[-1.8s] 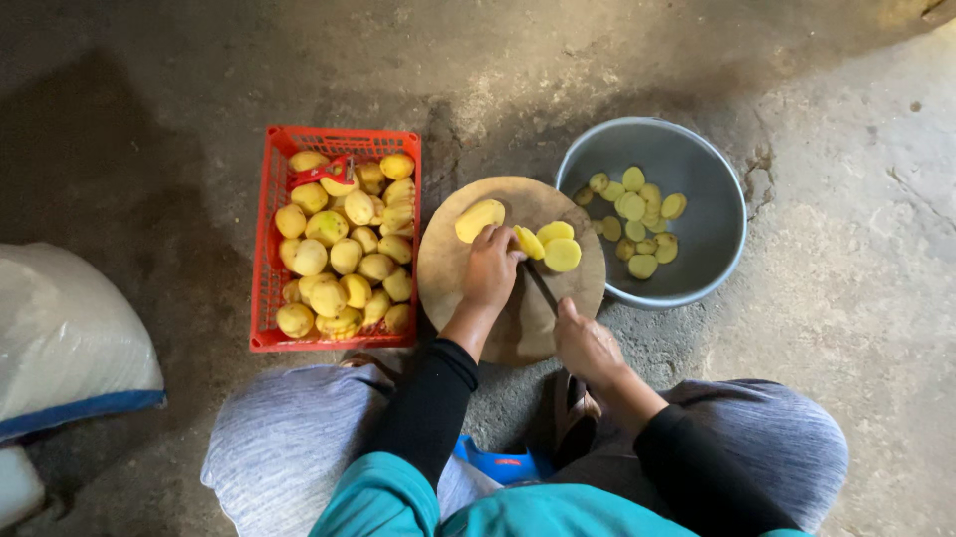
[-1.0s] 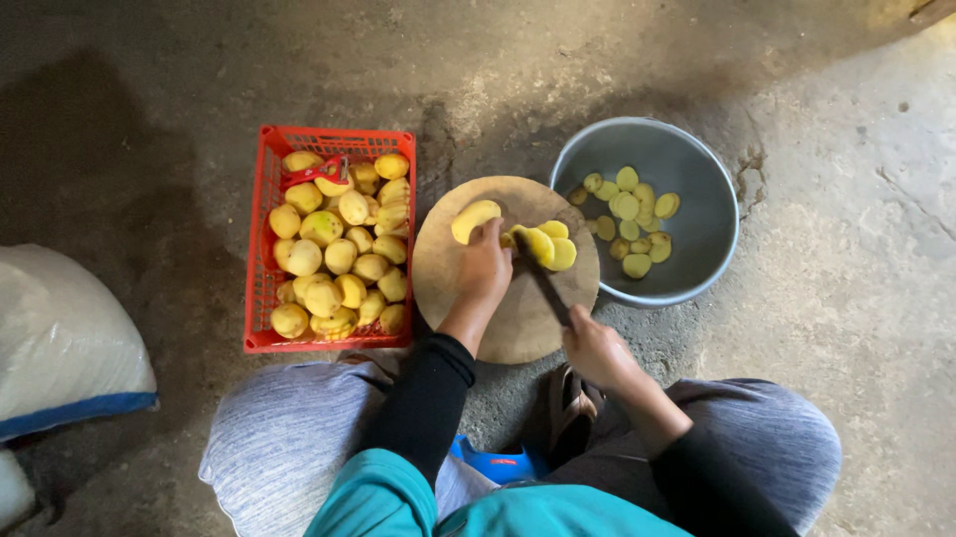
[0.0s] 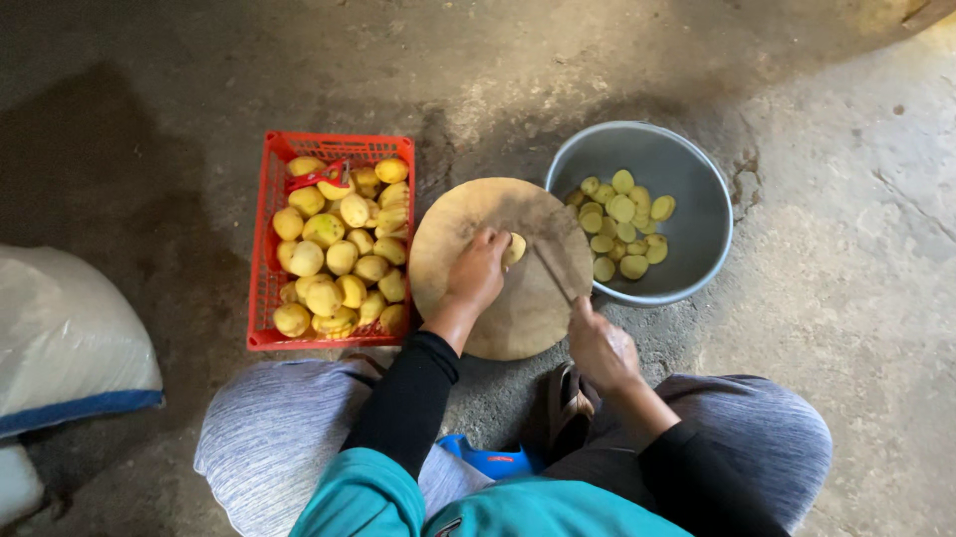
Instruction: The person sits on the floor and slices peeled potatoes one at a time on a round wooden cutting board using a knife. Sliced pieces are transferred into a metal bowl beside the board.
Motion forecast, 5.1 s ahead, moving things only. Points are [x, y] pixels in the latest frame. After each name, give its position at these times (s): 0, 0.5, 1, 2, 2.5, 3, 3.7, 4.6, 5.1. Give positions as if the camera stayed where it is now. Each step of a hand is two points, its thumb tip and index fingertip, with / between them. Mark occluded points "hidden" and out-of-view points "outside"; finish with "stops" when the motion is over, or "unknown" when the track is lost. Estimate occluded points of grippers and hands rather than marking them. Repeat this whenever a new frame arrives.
long kitchen knife: [566, 294] [546, 290] [539, 290] [533, 297] [528, 296] [526, 299] [650, 274] [571, 265] [556, 252]
pale oblong peeled potato: [509, 248] [507, 250] [505, 250] [504, 255] [500, 253] [502, 250] [540, 243] hidden hidden
left hand: [502, 267]/[507, 244] [502, 269]/[507, 244] [501, 265]/[500, 246] [486, 262]/[494, 250] [489, 265]/[484, 252] [484, 259]/[479, 257] [540, 269]/[527, 228] [346, 302]/[332, 292] [374, 273]/[331, 277]
right hand: [578, 323]/[584, 313] [559, 317]/[564, 306] [556, 321]/[561, 312] [549, 332]/[556, 325] [548, 333]/[552, 324] [543, 332]/[551, 324] [645, 288]/[656, 283] [565, 280]/[578, 282] [554, 269]/[567, 254]

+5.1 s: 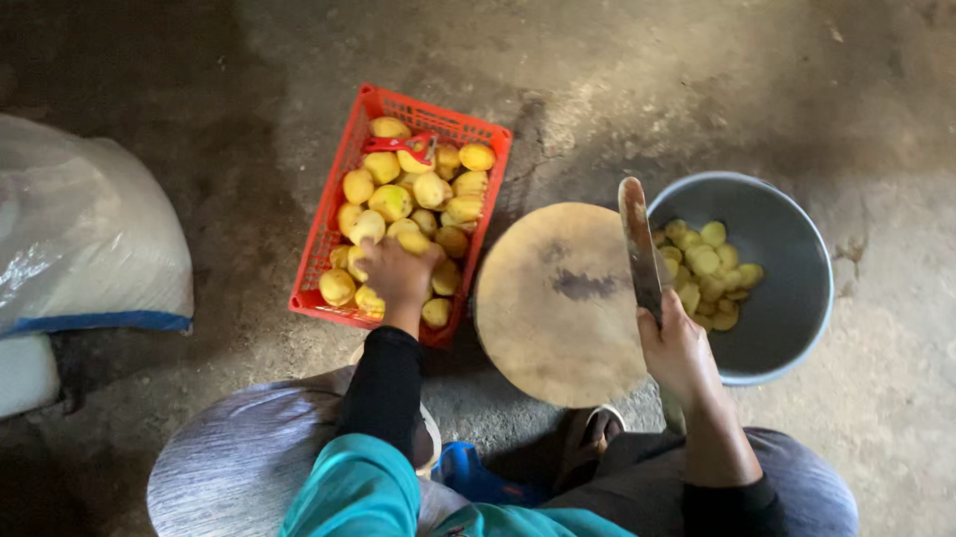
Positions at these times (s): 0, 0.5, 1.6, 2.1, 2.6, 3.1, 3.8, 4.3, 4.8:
long kitchen knife: [648, 291] [647, 327] [616, 322] [616, 324] [620, 330] [621, 330] [617, 330] [619, 330] [600, 310]
deep yellow peeled potato: hidden [594, 282] [599, 274] [605, 273] [610, 281] [609, 283] [609, 281] [631, 279] hidden
left hand: [440, 251]/[394, 242] [601, 320]/[583, 260] [593, 284]/[603, 267] [597, 284]/[607, 265] [590, 279]/[604, 264] [595, 279]/[596, 263] [583, 270]/[586, 261] [602, 279]/[609, 261] [571, 303]/[579, 257]
right hand: [642, 310]/[658, 295] [648, 359]/[657, 353] [623, 355]/[628, 344] [621, 359]/[631, 342] [623, 367]/[633, 353] [628, 374]/[638, 362] [622, 374]/[633, 365] [620, 362]/[627, 348] [631, 351]/[637, 342]

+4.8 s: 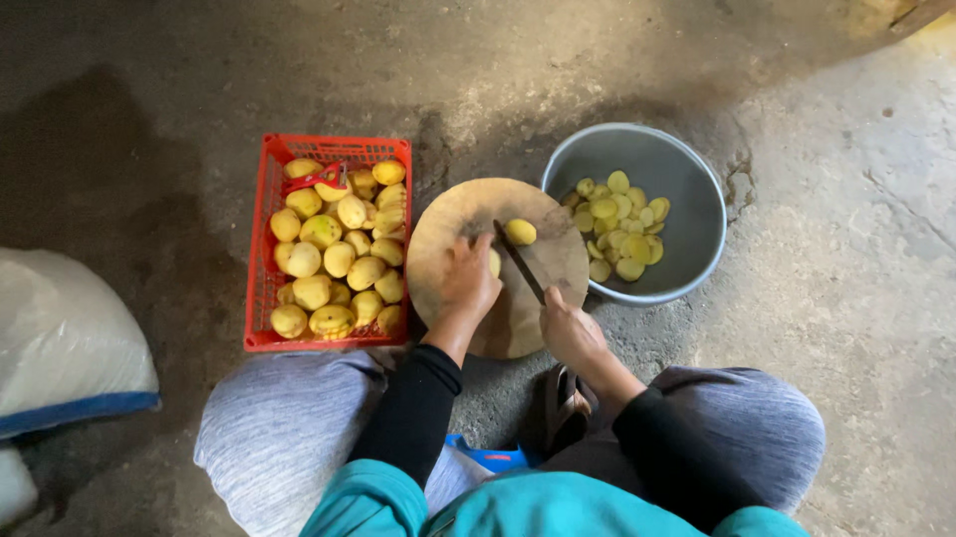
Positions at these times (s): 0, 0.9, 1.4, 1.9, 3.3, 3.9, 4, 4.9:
long kitchen knife: [535, 285] [539, 292] [538, 293] [535, 292] [519, 296] [517, 306] [521, 305] [629, 277]
left hand: [497, 280]/[492, 238] [493, 265]/[498, 244] [489, 265]/[498, 244] [495, 262]/[496, 246] [485, 259]/[473, 252] [485, 261]/[471, 252] [491, 259]/[473, 247] [366, 271]/[343, 253]
right hand: [571, 314]/[575, 304] [557, 327]/[561, 315] [556, 326]/[561, 319] [551, 327]/[559, 322] [534, 326]/[538, 314] [529, 332]/[535, 319] [532, 332]/[539, 323] [623, 286]/[622, 293]

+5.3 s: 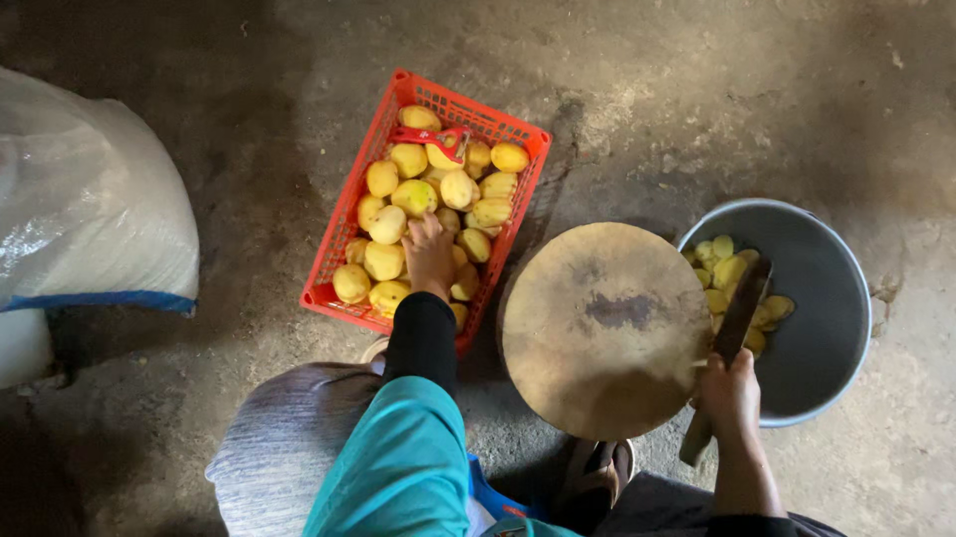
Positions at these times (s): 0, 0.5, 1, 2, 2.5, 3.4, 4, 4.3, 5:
long kitchen knife: [729, 346] [732, 352] [674, 371] [639, 371] [647, 380] [654, 379] [654, 387] [628, 372] [630, 369]
left hand: [449, 257]/[445, 230] [464, 246]/[438, 241] [618, 343]/[628, 304] [615, 337]/[639, 317] [620, 340]/[638, 321] [610, 332]/[634, 315] [614, 332]/[630, 312] [622, 335]/[625, 317] [621, 335]/[620, 316]
right hand: [714, 354]/[719, 360] [717, 359]/[727, 365] [668, 410]/[682, 402] [649, 404]/[650, 393] [653, 422]/[659, 409] [657, 427]/[666, 415] [658, 437]/[668, 421] [632, 407]/[640, 393] [631, 415]/[642, 396]

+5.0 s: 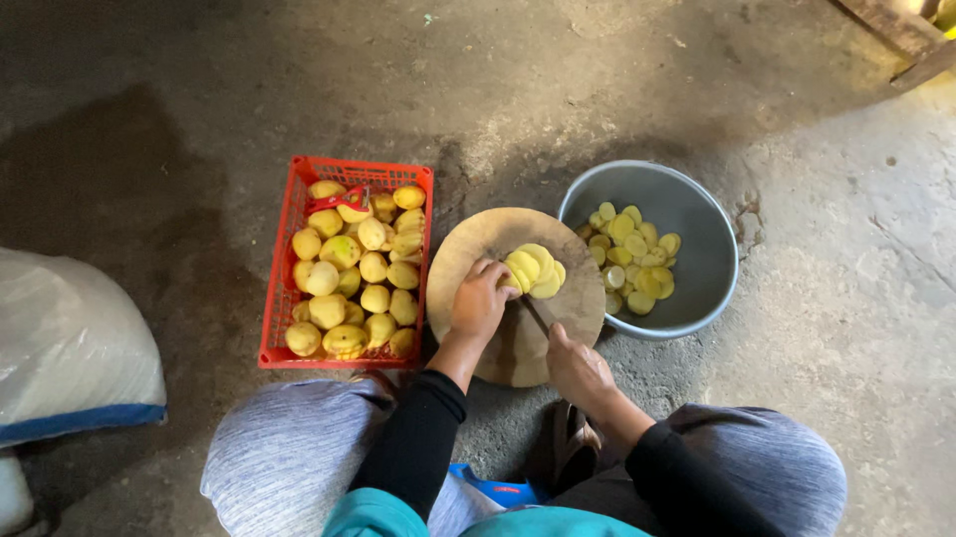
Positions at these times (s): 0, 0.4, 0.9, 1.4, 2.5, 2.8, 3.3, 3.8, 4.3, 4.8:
long kitchen knife: [539, 319] [547, 327] [547, 324] [534, 321] [541, 328] [527, 328] [579, 305] [705, 273] [560, 290] [543, 281]
large peeled potato: [524, 272] [527, 271] [526, 272] [521, 274] [522, 273] [521, 274] [588, 256] hidden hidden hidden
left hand: [514, 289]/[506, 273] [501, 287]/[506, 267] [507, 283]/[503, 271] [506, 283]/[484, 274] [505, 286]/[485, 278] [505, 285]/[485, 279] [563, 271]/[558, 248] [309, 253]/[298, 243] [350, 270]/[342, 249] [354, 264]/[352, 242]
right hand: [552, 356]/[556, 338] [559, 362]/[567, 350] [562, 359]/[569, 345] [548, 349]/[554, 343] [556, 360]/[562, 355] [540, 361]/[544, 347] [582, 329]/[590, 321] [695, 289]/[710, 286] [562, 307]/[572, 294] [542, 291]/[552, 283]

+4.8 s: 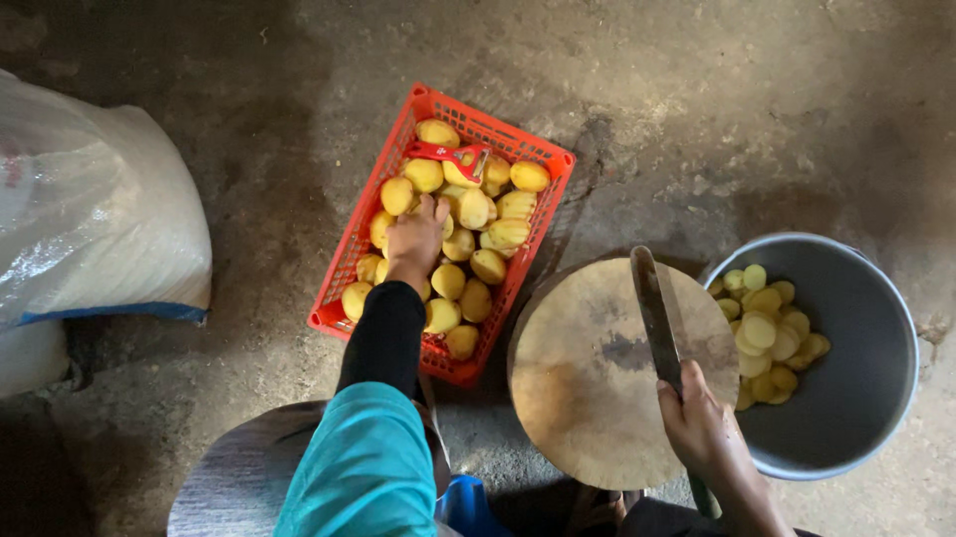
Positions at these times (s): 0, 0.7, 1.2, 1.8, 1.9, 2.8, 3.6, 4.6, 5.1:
long kitchen knife: [668, 365] [712, 391] [687, 418] [678, 399] [689, 407] [669, 400] [674, 407] [665, 402] [650, 400]
green-tinged peeled potato: [427, 242] [428, 269] stops
left hand: [435, 228]/[440, 202] [630, 363]/[646, 323] [636, 341]/[661, 320] [653, 367]/[676, 333] [647, 362]/[667, 334] [656, 357]/[673, 330] [650, 345]/[658, 325] [643, 340]/[644, 327] [638, 341]/[643, 328]
right hand: [663, 383]/[677, 371] [705, 413]/[722, 401] [690, 465]/[697, 453] [677, 439]/[689, 423] [687, 448]/[695, 440] [671, 435]/[680, 424] [678, 455]/[689, 447] [666, 444]/[676, 431] [649, 442]/[663, 421]

